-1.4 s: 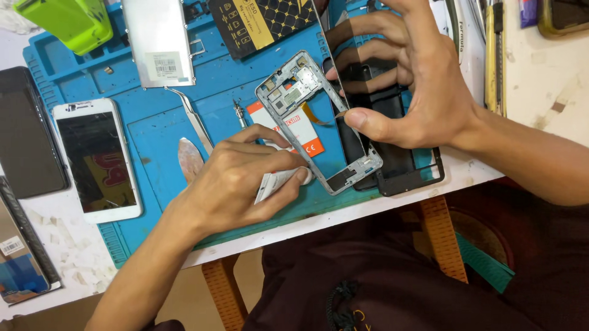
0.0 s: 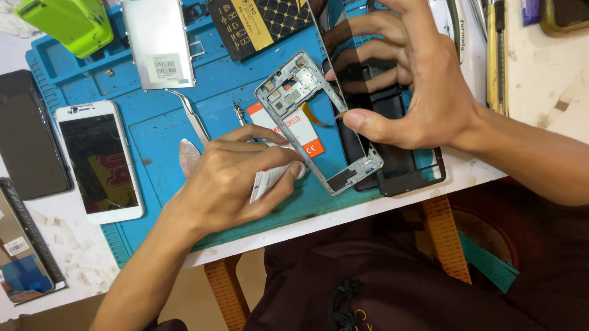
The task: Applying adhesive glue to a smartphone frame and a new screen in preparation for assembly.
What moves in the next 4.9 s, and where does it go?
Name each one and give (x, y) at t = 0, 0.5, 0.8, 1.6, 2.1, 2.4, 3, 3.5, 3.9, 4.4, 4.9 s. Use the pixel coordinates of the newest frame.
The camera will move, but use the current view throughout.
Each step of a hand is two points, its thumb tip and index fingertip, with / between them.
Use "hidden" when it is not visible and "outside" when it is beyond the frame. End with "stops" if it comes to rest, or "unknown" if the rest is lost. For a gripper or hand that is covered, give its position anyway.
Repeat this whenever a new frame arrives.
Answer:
white glue tube: (273, 178) (273, 179) (271, 176) (271, 177) (270, 176) (265, 171) (265, 170) (263, 168) stops
left hand: (298, 169)/(298, 164) (296, 167)/(295, 164) (295, 166)/(294, 162) (293, 163)/(290, 160) (291, 163)/(286, 161) (289, 159)/(284, 158) (288, 158)/(283, 156) (287, 157)/(282, 155) (286, 154)/(279, 156) (284, 152)/(276, 155) (281, 149)/(273, 149)

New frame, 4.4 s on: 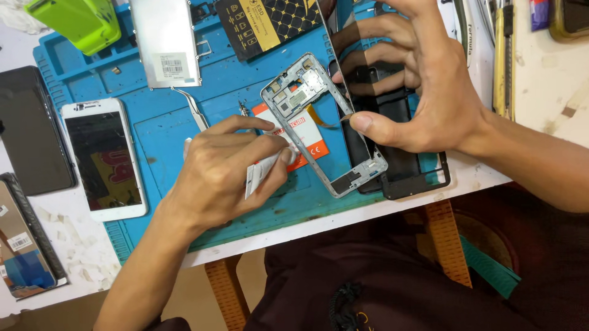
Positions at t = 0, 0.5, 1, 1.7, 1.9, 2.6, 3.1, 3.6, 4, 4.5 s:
white glue tube: (267, 170) (266, 169) (264, 167) (262, 165) (260, 163) (258, 161) (256, 159) (257, 159) (252, 157) (253, 157)
left hand: (289, 154)/(281, 157) (286, 151)/(278, 150) (286, 150)/(277, 150) (285, 150)/(277, 148) (283, 147)/(274, 146) (279, 142)/(268, 144) (276, 139)/(265, 142) (277, 142)/(268, 143) (270, 132)/(263, 138) (271, 132)/(262, 138)

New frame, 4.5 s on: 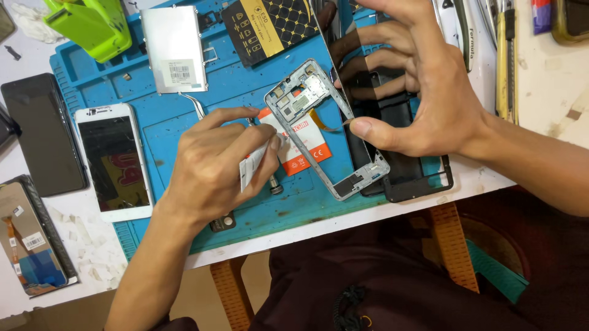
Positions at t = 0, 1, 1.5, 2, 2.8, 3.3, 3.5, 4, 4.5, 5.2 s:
white glue tube: (258, 159) (251, 152) (248, 149) (243, 145) (238, 143) (236, 141) (237, 141) (234, 138) (233, 136) (227, 133)
left hand: (275, 136)/(266, 141) (271, 129)/(264, 133) (268, 127)/(261, 130) (263, 123)/(259, 129) (259, 119)/(256, 125) (258, 118)/(254, 124) (259, 118)/(254, 125) (256, 115)/(253, 122) (254, 112)/(251, 121) (248, 109)/(247, 116)

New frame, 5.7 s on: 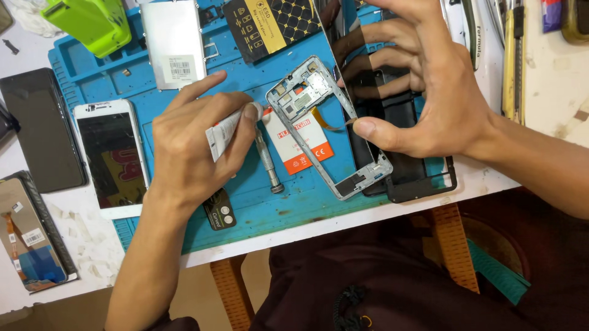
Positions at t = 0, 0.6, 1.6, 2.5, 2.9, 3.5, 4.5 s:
left hand: (251, 103)/(250, 110) (248, 102)/(246, 109) (244, 97)/(245, 104) (245, 96)/(245, 103) (245, 96)/(245, 99) (248, 95)/(246, 98) (243, 95)/(243, 105)

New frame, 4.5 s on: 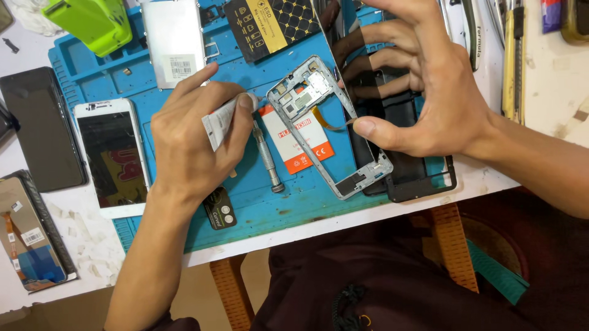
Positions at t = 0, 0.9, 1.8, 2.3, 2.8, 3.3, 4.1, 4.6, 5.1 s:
white glue tube: (225, 119) (234, 129) (244, 142) (249, 148) (260, 157) (271, 169) (285, 185) (233, 142) (221, 122)
left hand: (245, 94)/(245, 104) (257, 108)/(255, 116) (269, 122)/(265, 127) (275, 131)/(272, 130) (286, 142)/(279, 145) (297, 155)/(292, 153) (314, 171)/(309, 171) (274, 132)/(272, 142) (250, 101)/(250, 110)

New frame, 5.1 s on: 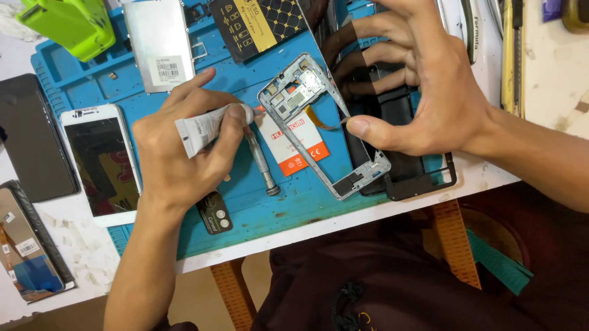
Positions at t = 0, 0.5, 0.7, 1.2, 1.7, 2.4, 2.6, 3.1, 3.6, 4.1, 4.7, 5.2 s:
white glue tube: (209, 126) (206, 120) (204, 120) (210, 117) (211, 116) (214, 113) (219, 113) (222, 109) (226, 105) (224, 100) (223, 103) (218, 102)
dark glass phone screen with flex cable: (347, 73) (347, 73) (347, 73) (347, 73) (347, 74) (346, 72) (347, 71) (348, 70) (343, 65) (337, 55) stops
left hand: (238, 103)/(239, 112) (228, 97)/(233, 103) (228, 96)/(230, 102) (231, 94)/(233, 97) (232, 91)/(235, 93) (236, 89)/(240, 89) (240, 89)/(247, 90) (243, 87)/(249, 87) (249, 86)/(252, 79) (244, 85)/(245, 76) (244, 89)/(244, 80) (232, 87)/(235, 87)
right hand: (350, 123)/outside (351, 124)/outside (351, 124)/outside (350, 124)/outside (349, 123)/outside (349, 121)/outside (349, 119)/outside (350, 119)/outside (348, 119)/outside (343, 115)/outside stops

